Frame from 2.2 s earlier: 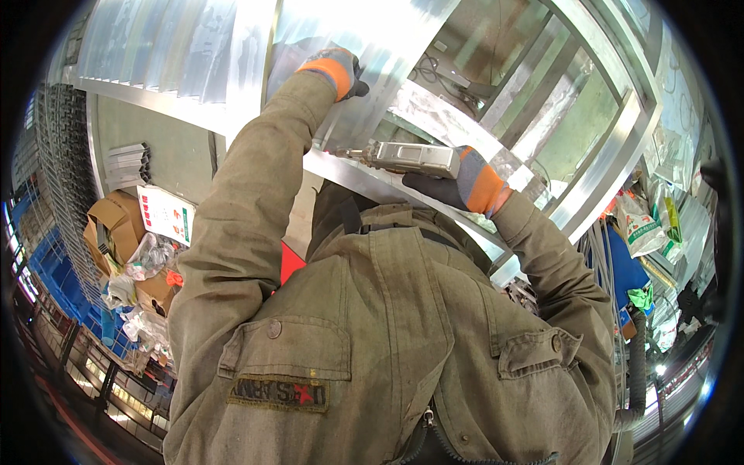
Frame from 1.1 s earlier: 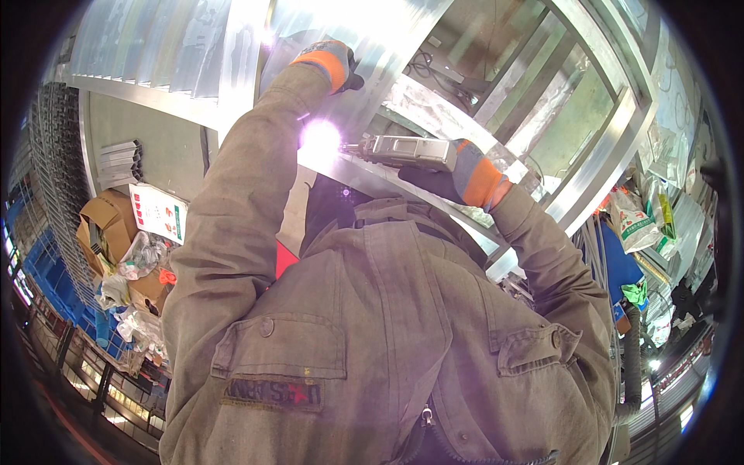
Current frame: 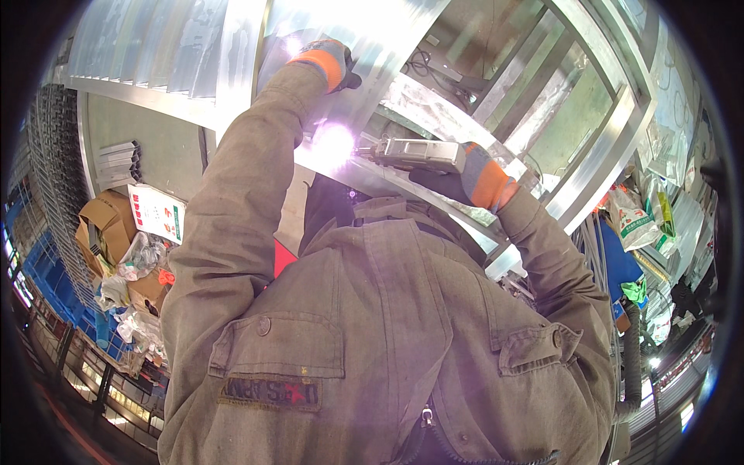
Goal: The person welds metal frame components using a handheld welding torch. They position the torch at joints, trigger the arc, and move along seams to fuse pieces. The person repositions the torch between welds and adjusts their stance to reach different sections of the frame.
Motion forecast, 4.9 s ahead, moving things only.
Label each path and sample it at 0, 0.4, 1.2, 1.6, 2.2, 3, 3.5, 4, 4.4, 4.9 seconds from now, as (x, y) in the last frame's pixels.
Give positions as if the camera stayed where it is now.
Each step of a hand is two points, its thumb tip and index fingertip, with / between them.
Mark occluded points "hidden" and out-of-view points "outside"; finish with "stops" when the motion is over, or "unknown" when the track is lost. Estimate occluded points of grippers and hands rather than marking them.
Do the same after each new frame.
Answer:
handheld welding torch: (417, 155) (421, 156) (478, 183) (525, 220) (515, 214) (526, 212) (518, 213) (474, 184) (460, 180) (429, 163)
long aluminium slat: (237, 49) (237, 49) outside outside (450, 25) (440, 43) (425, 48) (425, 52) stops
left hand: (355, 84)/(338, 73) (357, 83)/(341, 72) (260, 89)/(226, 67) (244, 70)/(234, 64) (396, 76)/(386, 63) (405, 75)/(393, 64) (394, 73)/(379, 61) stops
right hand: (454, 173)/(447, 156) (459, 176)/(455, 163) (475, 214)/(480, 181) (512, 237)/(530, 222) (508, 234)/(523, 218) (514, 233)/(532, 215) (506, 232)/(519, 213) (472, 211)/(473, 181) (457, 206)/(457, 178) (461, 182)/(456, 174)

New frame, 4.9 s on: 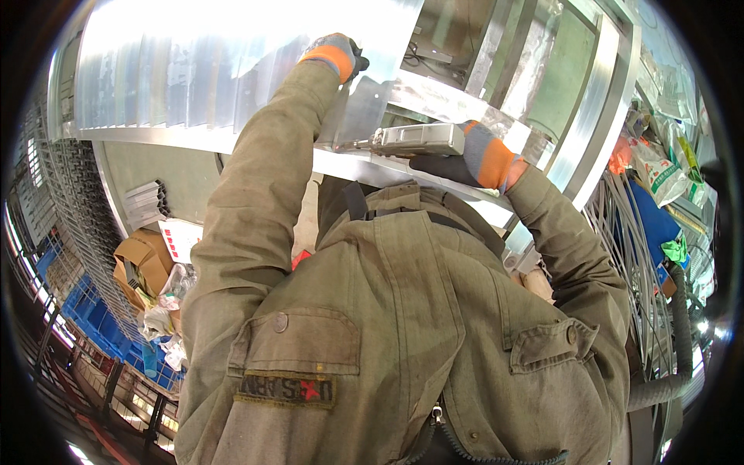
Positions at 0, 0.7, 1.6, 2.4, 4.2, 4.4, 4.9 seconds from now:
handheld welding torch: (416, 139) (413, 145) (416, 143) (427, 144) (552, 217) (604, 274) (601, 289)
long aluminium slat: (386, 38) (396, 23) stops
left hand: (362, 65)/(349, 60) (363, 64)/(350, 57) (364, 65)/(355, 62) (366, 64)/(354, 64) (355, 58)/(343, 50) (352, 54)/(341, 43) (342, 163)/(344, 150)
right hand: (453, 152)/(447, 145) (429, 166)/(427, 149) (462, 160)/(464, 157) (465, 157)/(464, 155) (541, 228)/(561, 209) (592, 268)/(612, 260) (584, 285)/(606, 283)

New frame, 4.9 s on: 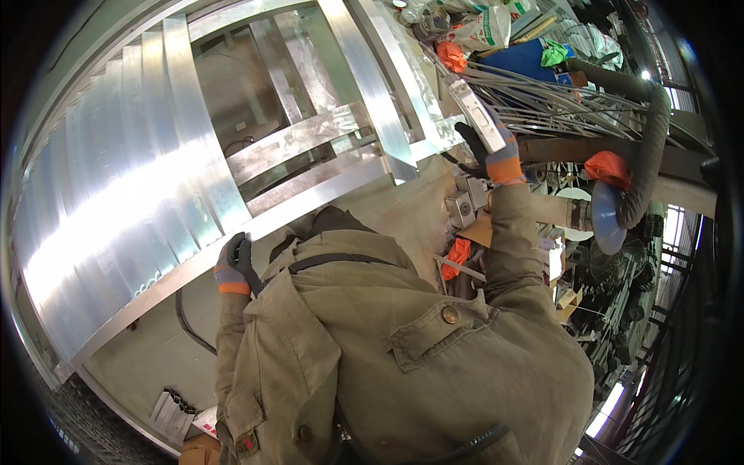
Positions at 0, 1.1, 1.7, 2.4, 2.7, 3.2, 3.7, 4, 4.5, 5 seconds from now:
handheld welding torch: (474, 114) (492, 118) (500, 110) (490, 97) (489, 94) (488, 89) (489, 84) (494, 76) (479, 91) (444, 100)
long aluminium slat: (366, 79) (377, 65) (375, 51) (368, 39) (365, 42) (371, 46) (371, 50) (380, 68) (383, 73) (385, 74)
left hand: (245, 243)/(241, 236) (361, 108)/(348, 108) (362, 87)/(350, 90) (348, 91)/(337, 93) (349, 97)/(335, 96) (355, 98)/(344, 97) (356, 97)/(342, 100) (370, 98)/(342, 102) stops
right hand: (462, 129)/(470, 105) (487, 130)/(483, 124) (494, 121)/(491, 117) (489, 110)/(485, 98) (487, 105)/(484, 95) (487, 99)/(482, 91) (487, 95)/(482, 88) (499, 94)/(489, 82) (490, 99)/(479, 93) (458, 110)/(443, 106)

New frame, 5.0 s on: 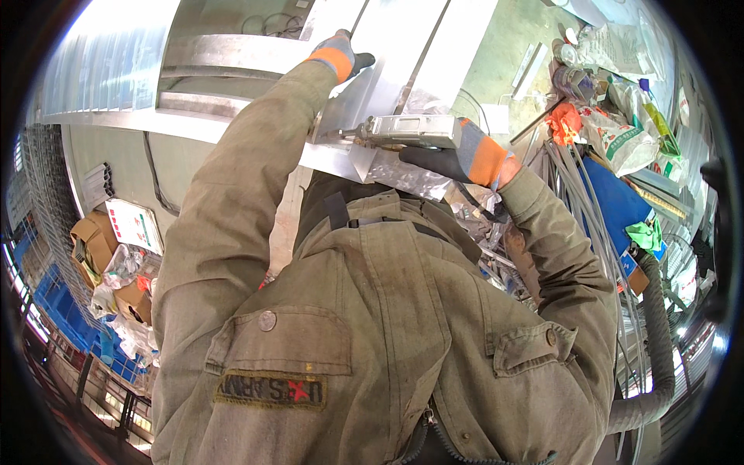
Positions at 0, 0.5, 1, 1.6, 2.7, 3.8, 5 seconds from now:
handheld welding torch: (409, 131) (401, 135) (399, 136) (398, 135) (402, 129) (385, 119) (404, 244)
left hand: (371, 58)/(341, 40) (370, 58)/(341, 42) (372, 61)/(340, 37) (373, 59)/(340, 38) (373, 59)/(344, 44) (388, 58)/(363, 44) (246, 75)/(236, 72)
right hand: (412, 161)/(403, 137) (407, 156)/(398, 140) (416, 156)/(406, 148) (446, 157)/(446, 153) (423, 149)/(424, 141) (380, 150)/(408, 131) (386, 261)/(390, 244)

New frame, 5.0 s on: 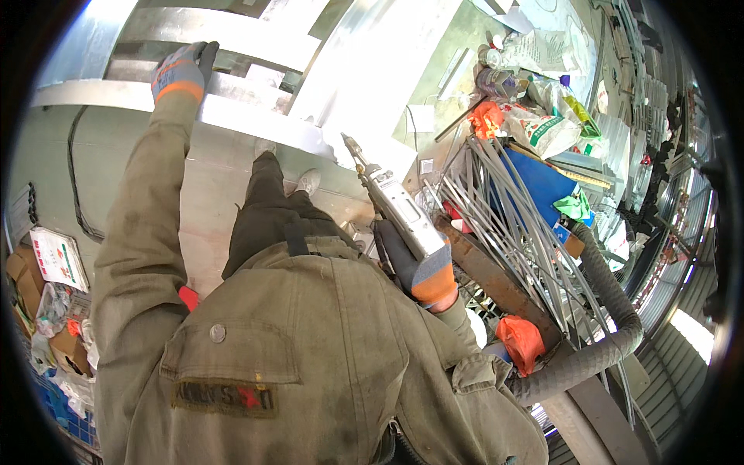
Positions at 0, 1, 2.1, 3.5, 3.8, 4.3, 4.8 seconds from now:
handheld welding torch: (401, 212) (384, 201) (386, 204) (389, 214) (391, 217) (391, 220) (392, 223)
right hand: (383, 233)/(386, 213) (364, 218)/(371, 197) (367, 235)/(364, 216) (370, 242)/(366, 227) (372, 246)/(366, 230) (373, 250)/(370, 235) (373, 254)/(372, 238)

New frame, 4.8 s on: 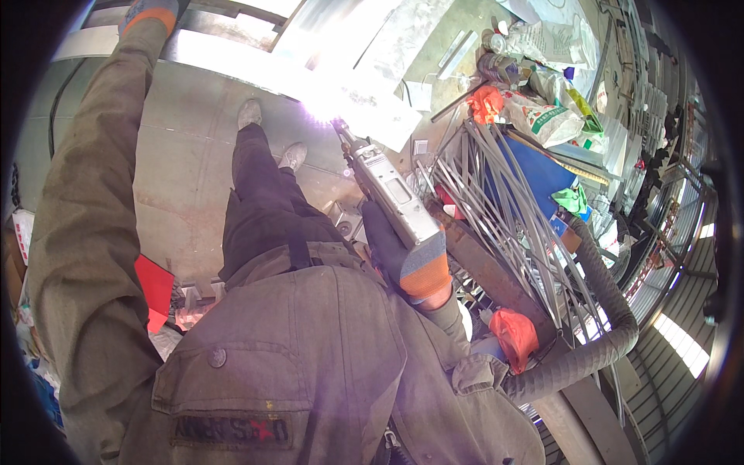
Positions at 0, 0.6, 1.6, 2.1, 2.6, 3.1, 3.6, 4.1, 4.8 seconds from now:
handheld welding torch: (391, 192) (397, 182) (387, 163) (386, 161) (386, 164) (388, 171) (389, 180) (392, 189) (393, 197)
right hand: (366, 229)/(365, 209) (370, 201)/(379, 179) (357, 184)/(366, 159) (357, 183)/(366, 159) (357, 188)/(364, 168) (361, 196)/(366, 175) (363, 210)/(362, 190) (366, 222)/(364, 202) (369, 234)/(365, 214)

